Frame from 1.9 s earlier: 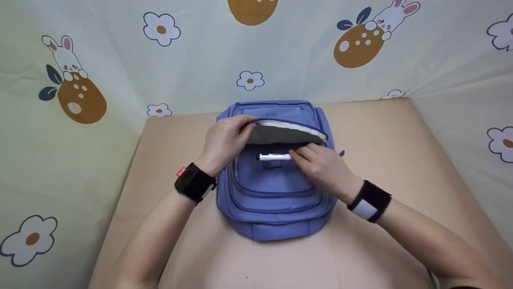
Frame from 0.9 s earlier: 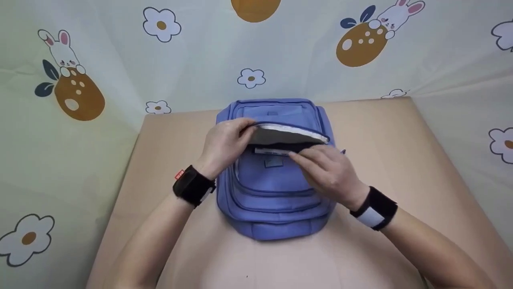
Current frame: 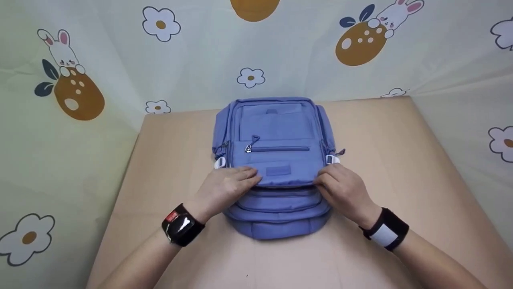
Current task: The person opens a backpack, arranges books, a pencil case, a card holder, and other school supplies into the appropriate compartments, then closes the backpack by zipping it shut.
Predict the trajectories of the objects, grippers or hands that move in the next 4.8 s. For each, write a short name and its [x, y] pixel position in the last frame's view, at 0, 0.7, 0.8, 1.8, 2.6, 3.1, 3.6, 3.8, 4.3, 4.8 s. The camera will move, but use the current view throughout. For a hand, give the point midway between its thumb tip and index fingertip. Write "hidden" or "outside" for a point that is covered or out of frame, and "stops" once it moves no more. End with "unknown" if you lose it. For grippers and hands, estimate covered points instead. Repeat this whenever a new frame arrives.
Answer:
left hand: [253, 181] [278, 185] [288, 181] [299, 177] [299, 178] [297, 180] [267, 193] stops
right hand: [314, 183] [313, 189] [313, 189] [321, 145] [329, 165] [327, 172] [328, 172] [328, 174] [318, 195] [311, 198]

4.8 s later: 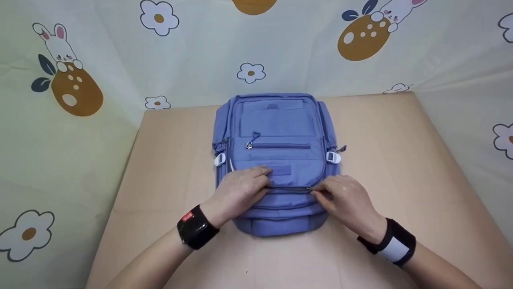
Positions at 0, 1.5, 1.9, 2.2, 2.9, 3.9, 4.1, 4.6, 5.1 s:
left hand: [266, 189] [240, 185] [240, 186] [240, 186] [256, 197] [227, 183] [222, 180] [227, 182] [228, 182]
right hand: [312, 195] [264, 196] [291, 187] [300, 189] [301, 189] [301, 188] [302, 189] [264, 189] [258, 190]

